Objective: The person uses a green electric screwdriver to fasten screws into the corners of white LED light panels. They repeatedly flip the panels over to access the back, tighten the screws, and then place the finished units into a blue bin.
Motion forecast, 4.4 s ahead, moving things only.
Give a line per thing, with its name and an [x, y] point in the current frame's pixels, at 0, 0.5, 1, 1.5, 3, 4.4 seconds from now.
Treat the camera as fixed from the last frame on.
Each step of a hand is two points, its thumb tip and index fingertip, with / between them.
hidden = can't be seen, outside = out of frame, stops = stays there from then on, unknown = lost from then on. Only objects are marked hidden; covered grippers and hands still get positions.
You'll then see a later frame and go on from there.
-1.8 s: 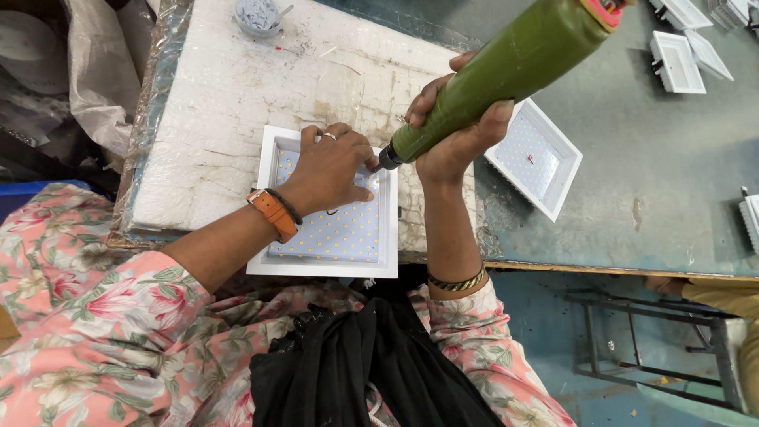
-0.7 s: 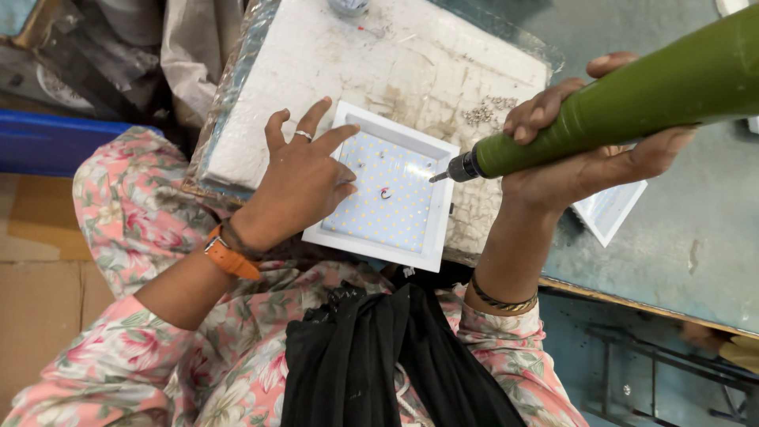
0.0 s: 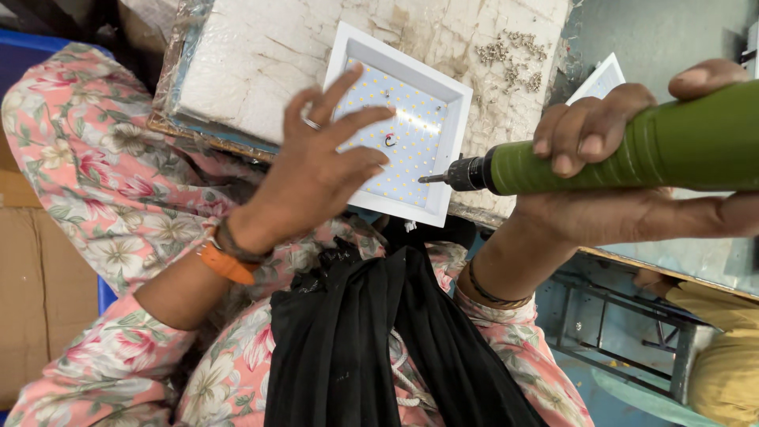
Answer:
green electric screwdriver: [623, 151] [624, 190] [624, 199] [612, 187] [611, 211] outside
white square LED panel: [389, 133] [386, 132] [378, 124] [384, 123] [379, 119] [402, 144]
left hand: [383, 178]/[371, 174] [406, 214]/[387, 208] [411, 215]/[409, 200] [400, 225]/[411, 185] [392, 198]/[415, 150] [378, 41]/[367, 30]
right hand: outside/[679, 97] outside/[680, 135] [732, 278]/[643, 155] [649, 252]/[583, 153] [634, 275]/[581, 169] outside

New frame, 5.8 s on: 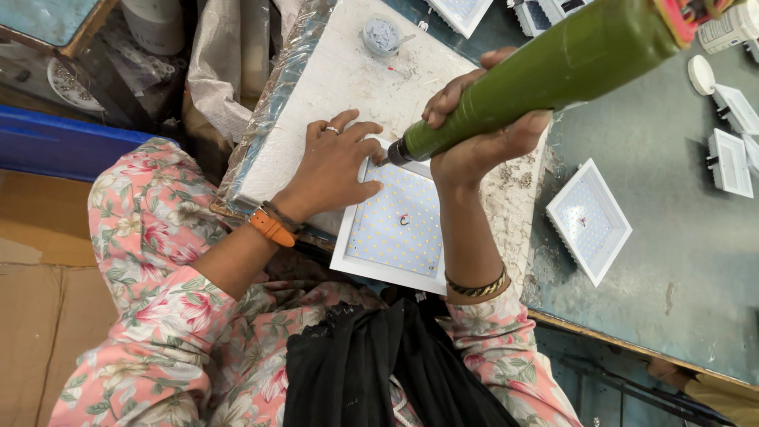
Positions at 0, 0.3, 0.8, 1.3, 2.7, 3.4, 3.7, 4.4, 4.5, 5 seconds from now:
green electric screwdriver: [534, 78] [520, 71] [521, 73] [586, 89] [519, 215] [497, 206] [480, 201] [469, 216] [471, 216] [541, 157]
left hand: [376, 189]/[374, 167] [377, 188]/[374, 167] [377, 190]/[377, 165] [365, 184]/[364, 184] [367, 263]/[343, 255] [356, 278]/[350, 240] [343, 262]/[347, 236] [353, 256]/[351, 221] [353, 256]/[351, 220] [359, 276]/[366, 217]
right hand: [551, 118]/[484, 66] [534, 112]/[469, 64] [536, 112]/[469, 66] [624, 124]/[538, 68] [641, 261]/[530, 174] [570, 247]/[487, 174] [541, 243]/[461, 173] [526, 267]/[428, 192] [527, 269]/[429, 193] [585, 188]/[497, 133]

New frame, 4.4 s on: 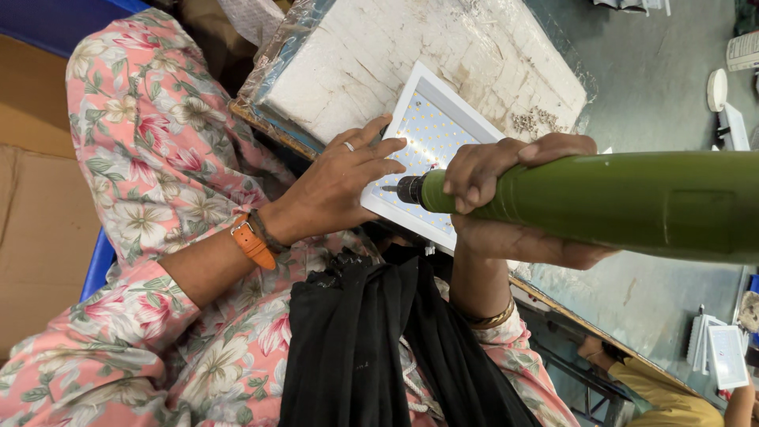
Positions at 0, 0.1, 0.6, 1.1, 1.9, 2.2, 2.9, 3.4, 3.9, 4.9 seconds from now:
green electric screwdriver: [575, 199] [577, 200] [669, 155] [665, 62] [647, 48] [651, 42] [648, 43] [732, 154] [710, 173] [691, 169]
white square LED panel: [434, 164] [433, 163] [430, 173] [428, 178] [426, 178] [427, 177] [432, 188] [427, 184] [422, 190] [417, 200]
left hand: [388, 207]/[399, 170] [388, 208]/[401, 169] [393, 230]/[421, 169] [408, 207]/[421, 168] [416, 233]/[421, 172] [419, 236]/[420, 171] [416, 214]/[427, 179] [428, 247]/[446, 185] [433, 239]/[467, 218] [444, 245]/[463, 220]
right hand: [624, 266]/[533, 162] [624, 268]/[535, 164] [703, 199]/[628, 115] [715, 110]/[629, 29] [682, 91]/[604, 21] [686, 89]/[590, 22] [685, 88]/[585, 29] outside/[696, 118] [720, 217]/[682, 141] [713, 213]/[648, 156]

